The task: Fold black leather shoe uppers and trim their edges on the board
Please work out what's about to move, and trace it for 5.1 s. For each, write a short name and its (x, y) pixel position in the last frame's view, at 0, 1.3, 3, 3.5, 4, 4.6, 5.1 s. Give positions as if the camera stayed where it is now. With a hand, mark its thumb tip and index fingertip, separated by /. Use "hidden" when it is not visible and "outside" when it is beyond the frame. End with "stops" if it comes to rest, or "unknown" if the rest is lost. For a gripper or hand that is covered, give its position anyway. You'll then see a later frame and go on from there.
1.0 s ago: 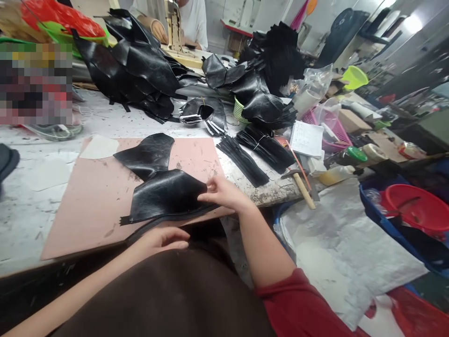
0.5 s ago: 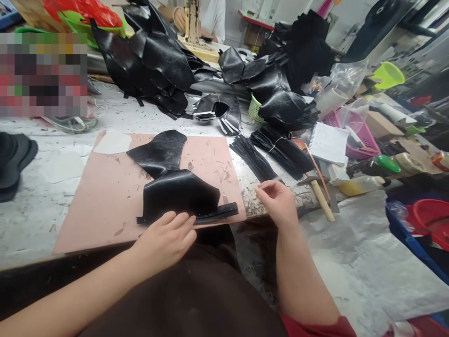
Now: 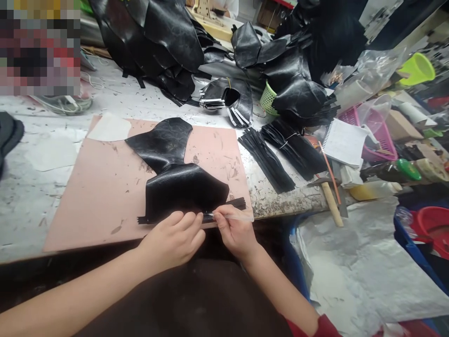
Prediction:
glossy black leather shoe upper: (175, 173) (176, 175) (167, 218) (114, 238) (160, 214) (173, 263) (177, 271)
black zipper strip: (207, 216) (205, 216) hidden (65, 203) hidden (146, 181) (150, 186)
left hand: (195, 233)/(191, 236) (197, 233)/(192, 236) (140, 257)/(151, 228) (29, 213)/(38, 211) unknown

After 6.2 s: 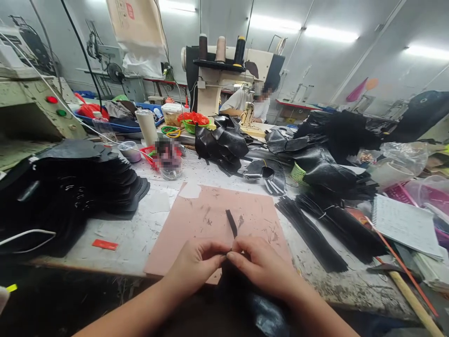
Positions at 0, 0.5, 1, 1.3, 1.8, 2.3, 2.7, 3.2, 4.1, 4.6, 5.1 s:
glossy black leather shoe upper: (249, 300) (256, 307) (267, 311) (270, 313) (269, 316) (265, 309) (266, 310) (272, 305) (274, 299) (275, 295) (278, 295)
black zipper strip: (234, 232) (237, 240) (248, 238) (250, 234) (251, 236) (251, 234) (253, 234) (247, 254) (257, 251) (261, 246) (266, 245)
left hand: (231, 259)/(235, 253) (222, 266)/(231, 259) (231, 275)/(231, 270) (235, 278)/(232, 271) (234, 271)/(229, 279) (231, 272)/(236, 274) (236, 271)/(236, 279) (237, 270)/(243, 277) (248, 263)/(241, 269) (252, 258)/(256, 256) (259, 259)/(259, 256)
right hand: (230, 255)/(239, 267) (239, 269)/(244, 278) (243, 272)/(246, 277) (245, 269)/(252, 277) (247, 272)/(252, 275) (247, 263)/(251, 270) (247, 266)/(250, 273) (259, 267)/(252, 267) (259, 258)/(262, 264) (272, 251)/(276, 258) (275, 252)/(284, 262)

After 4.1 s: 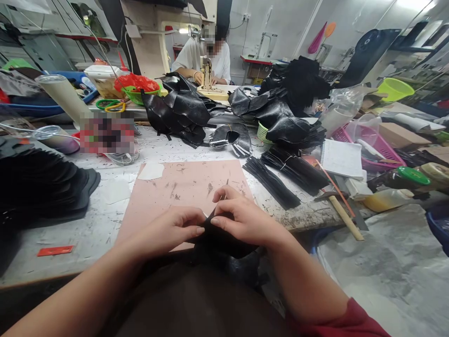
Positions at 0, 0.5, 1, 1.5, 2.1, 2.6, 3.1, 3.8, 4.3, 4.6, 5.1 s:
black zipper strip: (212, 215) (215, 210) (219, 208) (221, 200) (220, 194) (224, 190) (224, 193) (225, 192) (224, 193) (225, 189) (222, 195)
left hand: (204, 229)/(199, 236) (207, 223)/(213, 220) (212, 222)/(215, 219) (213, 211)/(212, 216) (212, 209)/(215, 211) (214, 210)/(220, 207) (213, 213)/(219, 212) (218, 211)/(218, 215) (218, 209)/(214, 219) (215, 206)/(218, 207) (216, 211)/(219, 214)
right hand: (213, 221)/(217, 225) (224, 211)/(228, 216) (228, 211)/(234, 218) (226, 211)/(230, 214) (222, 211)/(223, 217) (221, 211)/(220, 215) (223, 209)/(226, 216) (224, 207)/(230, 217) (228, 208)/(230, 213) (227, 207)/(230, 214) (225, 207)/(231, 214)

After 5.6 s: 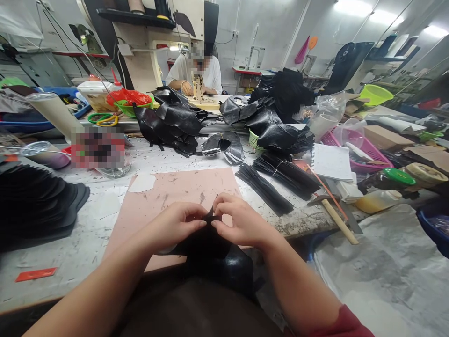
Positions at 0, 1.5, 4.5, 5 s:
black zipper strip: (211, 213) (210, 203) hidden hidden
right hand: (216, 223)/(220, 226) (203, 213)/(211, 217) (177, 234)/(169, 230) (176, 239)/(172, 231)

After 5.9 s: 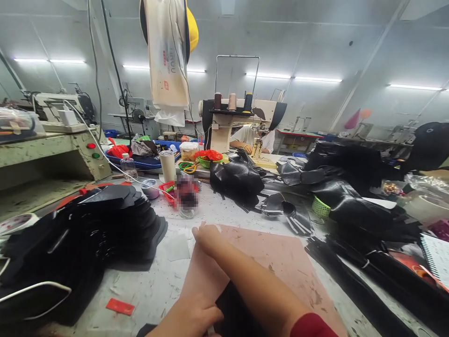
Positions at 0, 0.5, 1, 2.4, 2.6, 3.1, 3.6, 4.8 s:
matte black leather shoe upper: (228, 307) (233, 305) (236, 305) (238, 323) (240, 322) (242, 323) (234, 325) (232, 300)
white reinforcement patch: (209, 227) (208, 229) (206, 232) (245, 279) (245, 279) (245, 279) (236, 279) (248, 240)
left hand: outside/(223, 325) outside/(237, 336) outside/(235, 330) (232, 279)/(231, 275) (231, 279)/(231, 275) (232, 280)/(231, 276) (219, 283)/(225, 290) (180, 240)/(176, 234)
right hand: (207, 242)/(198, 236) (205, 238)/(200, 230) (214, 224)/(207, 221) (260, 273)/(253, 270) (259, 273)/(253, 270) (266, 267)/(260, 263) (247, 279)/(237, 266) (231, 323)/(219, 311)

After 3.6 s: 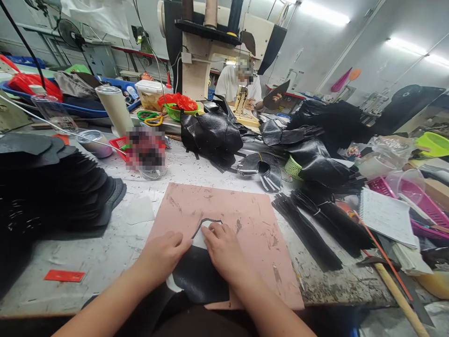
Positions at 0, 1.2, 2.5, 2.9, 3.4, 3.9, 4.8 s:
matte black leather shoe upper: (193, 278) (190, 257) (210, 255) (210, 245) (212, 243) (215, 241) (194, 224)
white reinforcement patch: (201, 236) (214, 203) (222, 195) stops
white reinforcement patch: (139, 210) (142, 210) (175, 292) (179, 285) (179, 285) (179, 284) (168, 226)
left hand: (180, 246)/(187, 250) (136, 207)/(131, 202) (149, 310)/(149, 309) (156, 301)/(151, 313) (156, 299)/(151, 312) (155, 296)/(153, 295) (179, 236)/(175, 224)
right hand: (209, 239)/(201, 228) (183, 289)/(170, 280) (173, 292)/(174, 295) (186, 281)/(185, 281) (185, 277)/(182, 279) (187, 275)/(184, 260) (288, 250)/(287, 250)

